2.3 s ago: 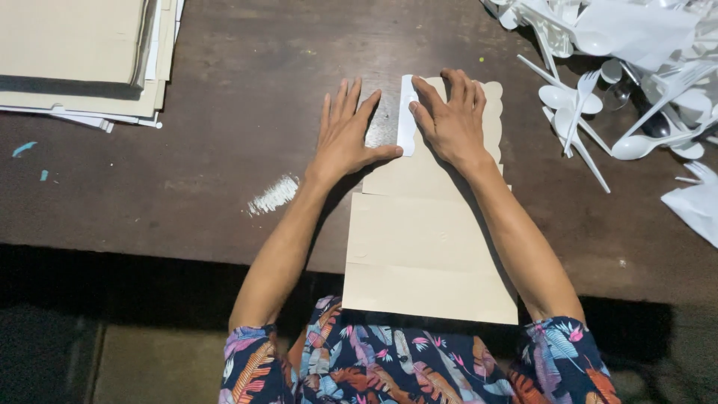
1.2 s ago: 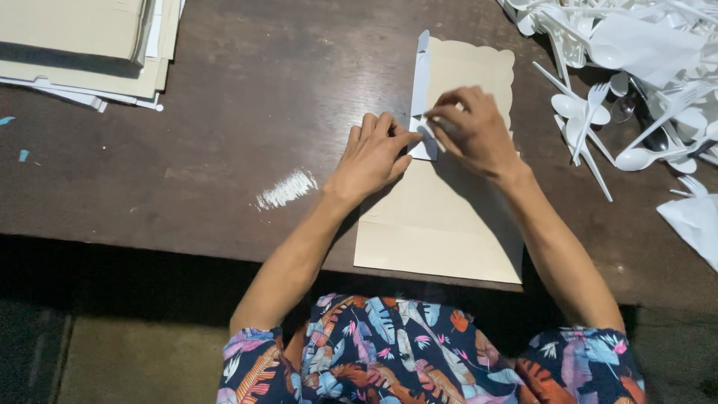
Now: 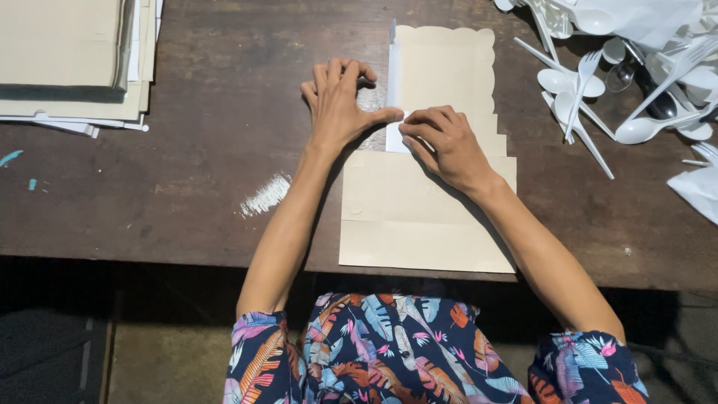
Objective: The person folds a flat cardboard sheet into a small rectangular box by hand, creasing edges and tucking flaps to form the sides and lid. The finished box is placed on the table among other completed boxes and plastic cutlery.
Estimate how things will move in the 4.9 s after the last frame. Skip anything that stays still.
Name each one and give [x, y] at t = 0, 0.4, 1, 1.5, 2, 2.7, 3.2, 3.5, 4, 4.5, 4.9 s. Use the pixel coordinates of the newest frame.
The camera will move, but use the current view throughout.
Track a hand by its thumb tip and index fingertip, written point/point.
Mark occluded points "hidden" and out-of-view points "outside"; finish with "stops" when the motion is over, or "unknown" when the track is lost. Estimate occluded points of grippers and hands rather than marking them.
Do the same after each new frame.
beige cardboard box blank: [435, 151] [436, 151] [434, 154] [429, 149] [422, 141] [421, 147] [426, 146] [429, 146] [430, 146] [433, 138] [436, 135]
left hand: [406, 114]/[371, 86] [399, 134]/[373, 103] [395, 123]/[371, 96] [361, 162]/[342, 146] [314, 204]/[284, 184] [334, 200]/[326, 198] [387, 233]/[379, 189] [346, 266]/[334, 207] [379, 225]/[386, 211] [394, 215]/[389, 169] [377, 153]/[374, 132]
right hand: [405, 140]/[403, 130] [403, 140]/[402, 131] [403, 142]/[401, 132] [393, 155]/[395, 128] [378, 169]/[389, 118] [375, 172]/[386, 121] [393, 159]/[390, 125] [395, 162]/[391, 127] [395, 164]/[395, 139] [399, 176]/[392, 156] [401, 220]/[393, 149]

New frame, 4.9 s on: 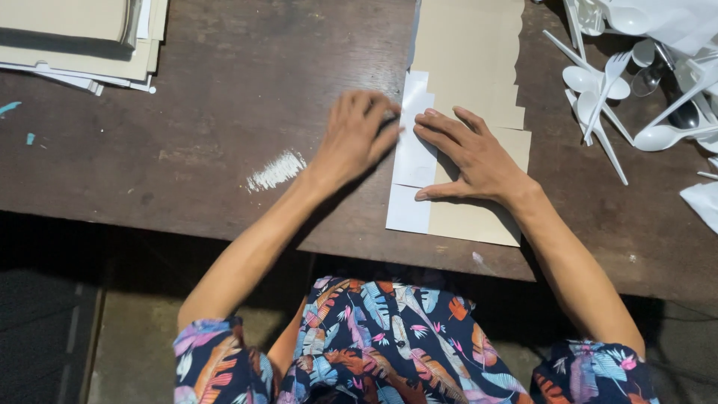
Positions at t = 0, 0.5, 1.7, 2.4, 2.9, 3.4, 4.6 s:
left hand: [399, 132]/[398, 110] [404, 159]/[383, 104] [402, 208]/[370, 124] [408, 146]/[359, 69] [402, 252]/[370, 147] [421, 206]/[402, 134] [454, 191]/[482, 163]
right hand: [417, 202]/[415, 130] [419, 200]/[416, 127] [421, 201]/[420, 128] [421, 204]/[419, 130] [420, 207]/[416, 134] [507, 126]/[536, 102] [504, 146]/[529, 126]

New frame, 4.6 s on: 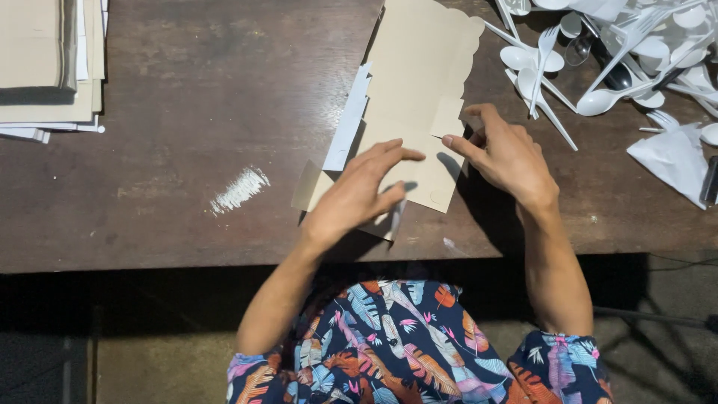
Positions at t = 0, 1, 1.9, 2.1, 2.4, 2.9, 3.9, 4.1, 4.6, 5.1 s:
beige cardboard box blank: [395, 121] [378, 112] [369, 111] [369, 111] [370, 112] [369, 110] [371, 110] [371, 111] [375, 139] [376, 160]
left hand: [405, 190]/[427, 159] [394, 202]/[399, 165] [398, 192]/[394, 147] [397, 191]/[395, 146] [396, 194]/[396, 151] [396, 191]/[396, 148] [400, 190]/[398, 148] [400, 191]/[398, 150] [410, 231]/[401, 186] [466, 139]/[419, 110]
right hand: [448, 138]/[470, 114] [397, 148]/[391, 126] [409, 205]/[431, 157] [410, 220]/[430, 161] [400, 106]/[445, 55] [410, 221]/[440, 158] [408, 194]/[444, 130] [410, 223]/[443, 159] [435, 82]/[454, 69] [425, 46]/[455, 64]

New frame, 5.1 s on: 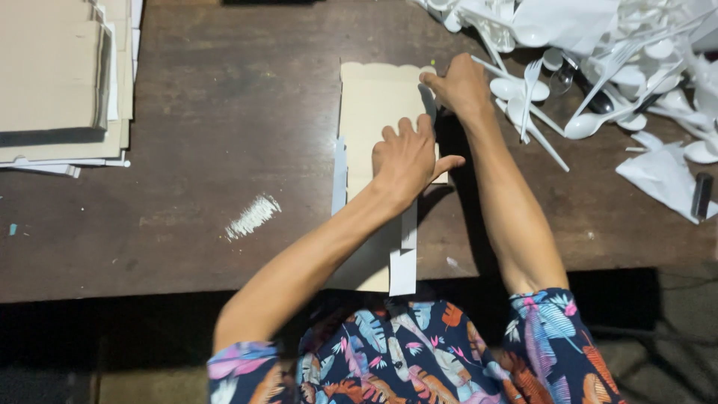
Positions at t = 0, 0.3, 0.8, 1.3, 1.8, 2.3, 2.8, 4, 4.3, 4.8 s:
left hand: [463, 160]/[418, 134] [454, 161]/[413, 129] [413, 155]/[417, 128] [409, 157]/[392, 87] [407, 163]/[412, 65] [410, 161]/[393, 63] [411, 159]/[403, 82] [414, 159]/[401, 91] [412, 161]/[399, 91] [416, 160]/[403, 87]
right hand: [421, 77]/[449, 92] [416, 72]/[443, 84] [416, 79]/[441, 62] [406, 55]/[411, 72] [416, 86]/[406, 69] [402, 113]/[399, 76] [418, 61]/[411, 55] [430, 151]/[439, 105] [405, 62]/[428, 37] [428, 151]/[439, 111]

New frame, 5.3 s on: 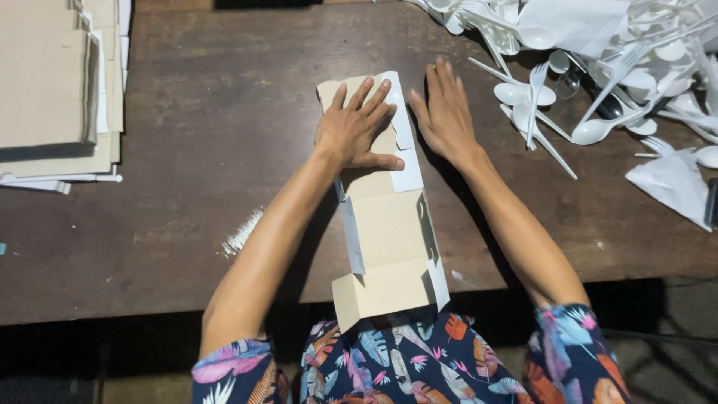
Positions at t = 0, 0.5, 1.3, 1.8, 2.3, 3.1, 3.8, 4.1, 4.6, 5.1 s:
beige cardboard box blank: [381, 195] [382, 193] [376, 194] [370, 190] [366, 193] [370, 185] [380, 160] [379, 155] [372, 145] [373, 143]
left hand: [404, 170]/[395, 103] [405, 169]/[392, 96] [417, 129]/[410, 58] [334, 261]/[357, 232] [319, 293]/[315, 242] [342, 300]/[320, 267] [409, 235]/[395, 222] [444, 225]/[412, 210] [441, 199]/[424, 198] [435, 192]/[428, 182]
right hand: [413, 93]/[428, 65] [412, 132]/[427, 97] [454, 188]/[445, 156] [426, 254]/[413, 220] [439, 268]/[432, 241] [419, 295]/[436, 240] [418, 206]/[428, 210] [425, 198]/[428, 204] [436, 191]/[454, 159] [439, 184]/[450, 164]

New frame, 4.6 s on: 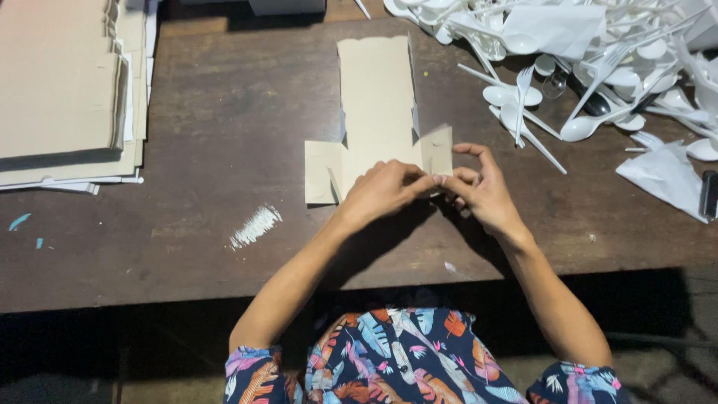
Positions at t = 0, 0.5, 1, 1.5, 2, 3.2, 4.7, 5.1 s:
beige cardboard box blank: [379, 138] [380, 137] [383, 136] [382, 136] [379, 139] [360, 137] [356, 135] [352, 136]
left hand: [443, 182]/[429, 185] [438, 178]/[432, 170] [437, 173]/[436, 171] [437, 174]/[438, 170] [430, 174]/[432, 171] [304, 186]/[300, 204] [326, 190]/[333, 198] [325, 189]/[328, 202]
right hand: [441, 180]/[458, 151] [444, 174]/[455, 156] [442, 173]/[456, 155] [443, 173]/[450, 160] [450, 176]/[449, 166] [313, 182]/[322, 153] [330, 174]/[331, 158] [336, 182]/[331, 168]

